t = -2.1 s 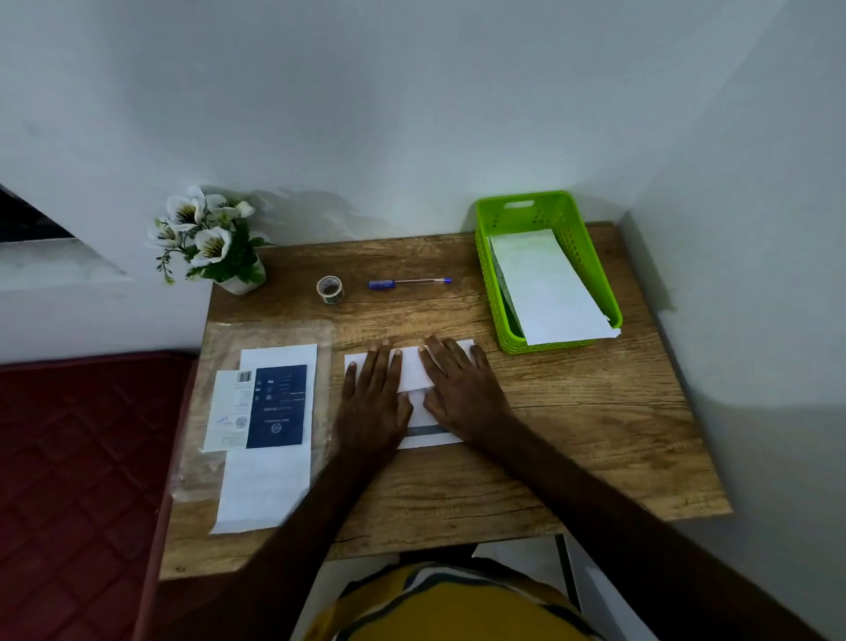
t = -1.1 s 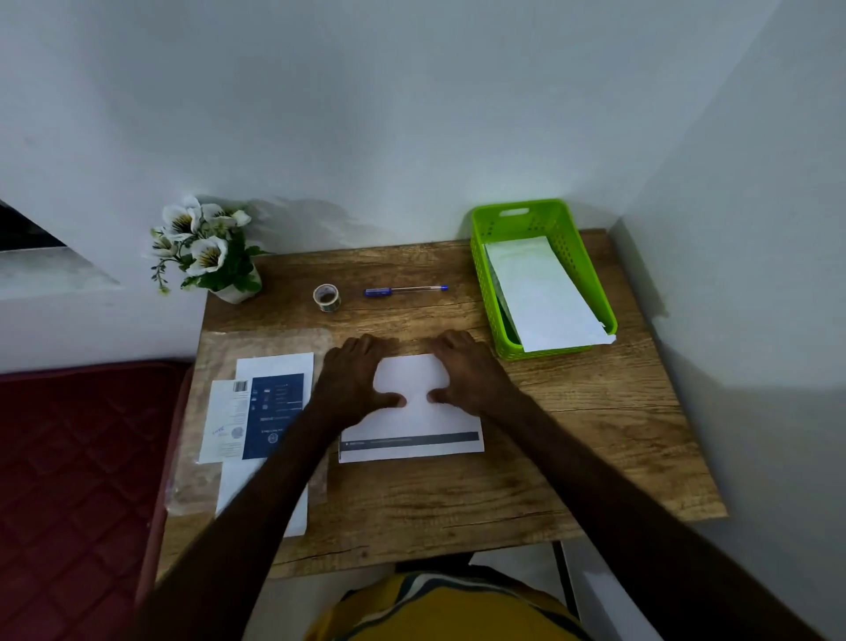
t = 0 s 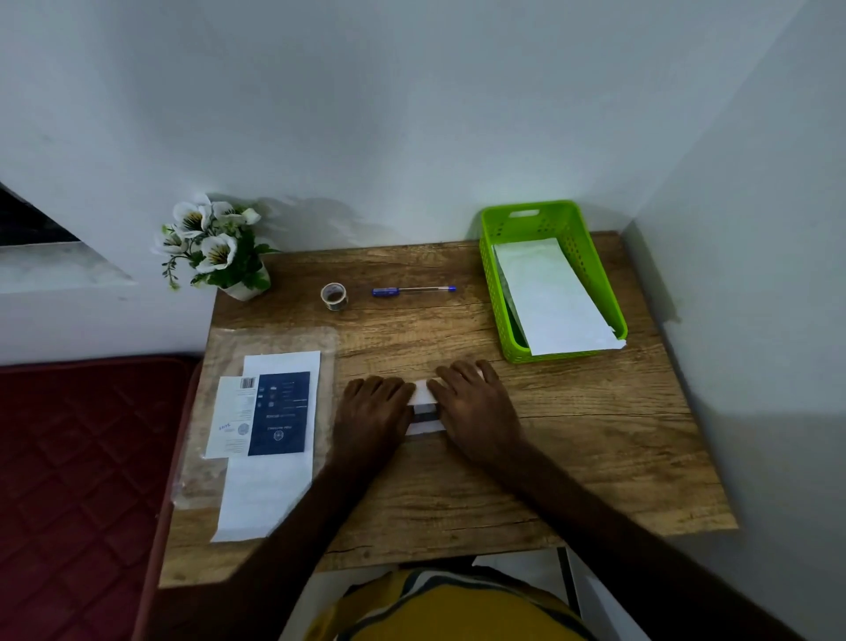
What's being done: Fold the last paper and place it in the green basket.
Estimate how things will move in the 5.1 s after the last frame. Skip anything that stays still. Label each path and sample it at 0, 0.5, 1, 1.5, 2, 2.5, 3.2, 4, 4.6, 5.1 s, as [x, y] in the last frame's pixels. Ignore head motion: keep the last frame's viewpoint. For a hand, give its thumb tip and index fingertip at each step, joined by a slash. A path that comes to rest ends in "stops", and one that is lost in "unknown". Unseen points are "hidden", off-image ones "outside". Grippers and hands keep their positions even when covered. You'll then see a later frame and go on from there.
white folded paper sheet: [420, 403] [419, 402] [414, 403] [422, 402] [418, 402] [405, 410] stops
long white envelope: [270, 460] [270, 460] [270, 460] [270, 460] [270, 460] [270, 460] [270, 460] [261, 458] [225, 503] [228, 506]
left hand: [407, 404]/[405, 387] [407, 425]/[402, 388] [409, 420]/[400, 381] [408, 421]/[376, 377] [405, 414]/[373, 374] [240, 392]/[233, 363] [242, 404]/[240, 369] [238, 400]/[239, 367] [243, 396]/[249, 366] [223, 354]/[262, 377]
right hand: [442, 407]/[439, 386] [439, 433]/[441, 391] [418, 423]/[419, 385] [451, 416]/[472, 372] [450, 407]/[464, 363] [339, 503]/[343, 526] [306, 519]/[306, 537] [295, 540]/[303, 545] [291, 522]/[293, 533] [283, 393]/[306, 428]

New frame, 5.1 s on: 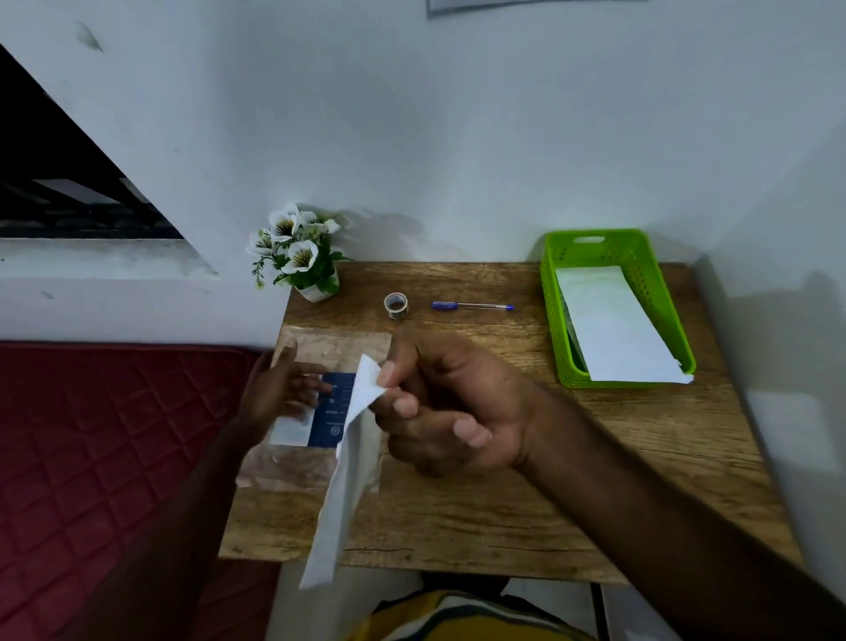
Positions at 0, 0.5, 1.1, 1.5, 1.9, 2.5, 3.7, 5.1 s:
white folded paper sheet: [469, 416] [469, 416] [469, 416] [467, 408] [483, 409] [482, 410] [524, 383] [503, 409]
long white envelope: [345, 469] [379, 394] [382, 381] [378, 372] [381, 371] [379, 372] [369, 372] [369, 372]
left hand: [297, 348]/[326, 373] [341, 369]/[353, 363] [329, 343]/[311, 333] [409, 417]/[401, 388] [429, 434]/[404, 388] [429, 434]/[403, 390] [417, 431]/[403, 408] [407, 424]/[399, 420]
right hand: [384, 380]/[405, 413] [447, 369]/[462, 386] [457, 394]/[464, 415] [512, 386]/[511, 391] [510, 418]/[554, 406] [502, 430]/[542, 411] [557, 385]/[552, 392] [543, 399]/[542, 396]

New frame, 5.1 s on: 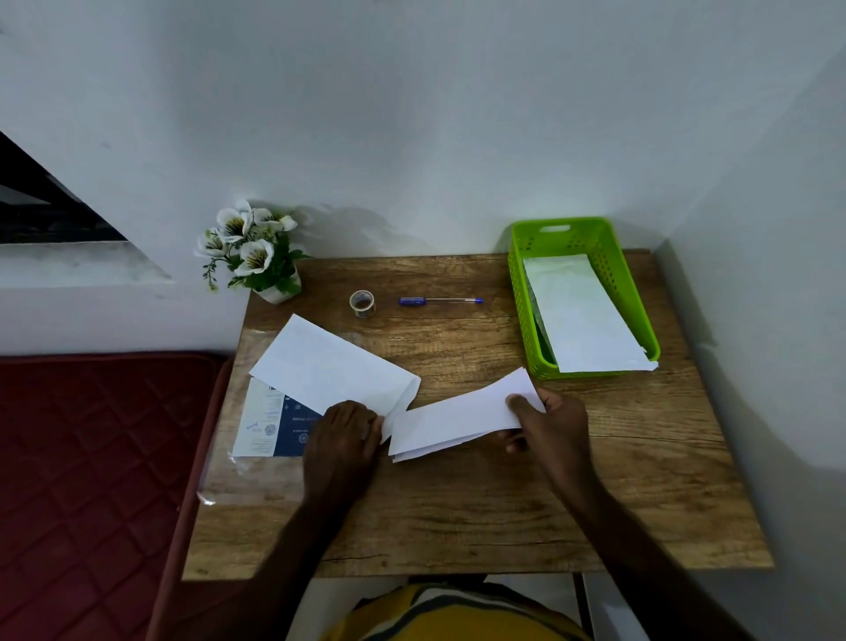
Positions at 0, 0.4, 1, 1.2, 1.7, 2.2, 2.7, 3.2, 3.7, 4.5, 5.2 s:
white folded paper sheet: [465, 415] [466, 404] [465, 405] [465, 411] [465, 400] [461, 401] [450, 408] [440, 419] [423, 412] hidden hidden
long white envelope: [336, 375] [335, 375] [335, 374] [333, 374] [333, 374] [332, 374] [333, 374] [332, 374] [338, 376] [353, 384] [350, 385]
left hand: [377, 427]/[369, 424] [381, 426]/[372, 424] [379, 422]/[371, 423] [377, 421]/[370, 423] [376, 419]/[371, 422] [376, 419]/[371, 420] [379, 421]/[372, 421] [381, 422]/[373, 421] [385, 419]/[378, 422] [398, 420]/[398, 409] [404, 428]/[408, 414]
right hand: [512, 395]/[512, 392] [516, 395]/[516, 393] [516, 391]/[518, 391] [518, 396]/[518, 395] [518, 388]/[515, 386] [514, 391]/[506, 398] [500, 400]/[491, 410] [490, 427]/[485, 437] [460, 418]/[455, 433] [438, 405]/[431, 407] [433, 414]/[427, 389]

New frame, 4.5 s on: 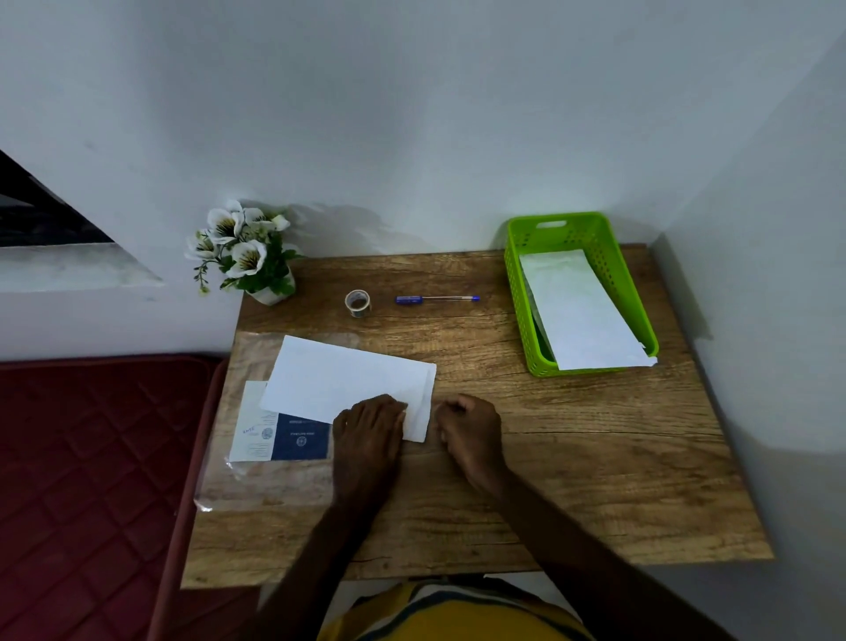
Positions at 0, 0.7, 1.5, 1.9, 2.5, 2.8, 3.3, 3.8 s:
left hand: [397, 421]/[397, 409] [403, 429]/[407, 414] [413, 441]/[414, 416] [419, 449]/[418, 414] [414, 427]/[416, 411] [415, 432]/[416, 414] [416, 438]/[417, 413] [426, 380]/[410, 360]
right hand: [437, 404]/[430, 407] [433, 414]/[426, 389] [428, 414]/[425, 375] [424, 391]/[428, 354] [423, 391]/[432, 362] [426, 365]/[449, 330] [425, 396]/[453, 355] [425, 400]/[451, 358]

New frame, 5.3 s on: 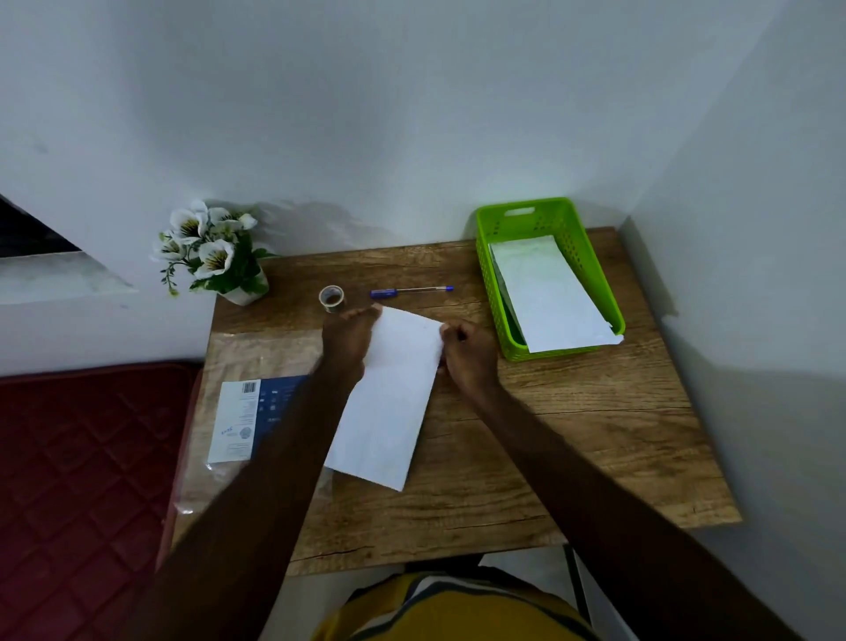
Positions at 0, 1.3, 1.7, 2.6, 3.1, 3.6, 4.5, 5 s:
long white envelope: [386, 397] [415, 421] stops
small roll of stamps: [332, 297] [335, 295] [352, 297] [388, 326] [400, 325] [400, 333] [403, 341] [393, 344]
left hand: [379, 304]/[373, 307] [345, 312]/[326, 299] [350, 307]/[337, 301] [385, 312]/[384, 325] [386, 333]/[388, 326] [391, 333]/[393, 325] [397, 333]/[404, 333] [388, 339]/[393, 334]
right hand: [445, 327]/[434, 336] [437, 364]/[438, 344] [438, 366]/[438, 345] [403, 346]/[403, 322] [411, 330]/[406, 323] [407, 331]/[412, 314] [422, 320]/[419, 319] [428, 324]/[423, 328]

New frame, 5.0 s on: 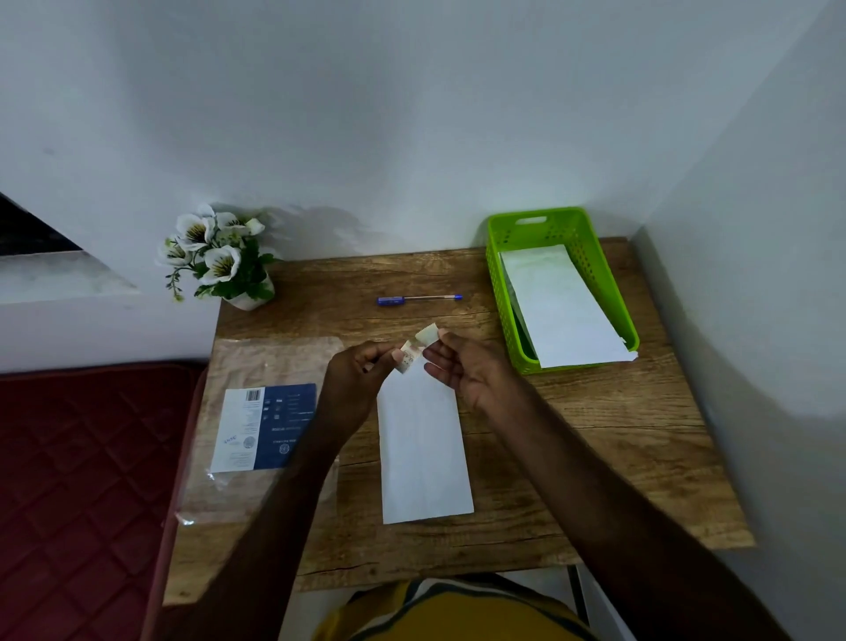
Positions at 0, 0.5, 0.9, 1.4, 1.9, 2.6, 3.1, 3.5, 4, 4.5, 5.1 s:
small roll of stamps: [402, 357] [347, 306] [348, 314] stops
small yellow-green stamp: [427, 334] [433, 336] [432, 342] [423, 341] [422, 343] [416, 340] [421, 356] [428, 364] [442, 353] stops
left hand: [396, 351]/[401, 345] [348, 310]/[337, 307] [346, 314]/[338, 319] [428, 367]/[411, 355] [419, 361]/[412, 351] [410, 343]/[418, 349] [408, 351]/[407, 351] [419, 349]/[420, 351] [433, 343]/[434, 342] [431, 347]/[432, 344] [436, 349]/[433, 350]
right hand: [437, 335]/[431, 339] [439, 338]/[436, 343] [438, 342]/[435, 348] [432, 344]/[426, 350] [429, 346]/[428, 348] [426, 350]/[429, 355] [426, 361]/[434, 363] [433, 369]/[437, 375] [445, 356]/[443, 374] stops

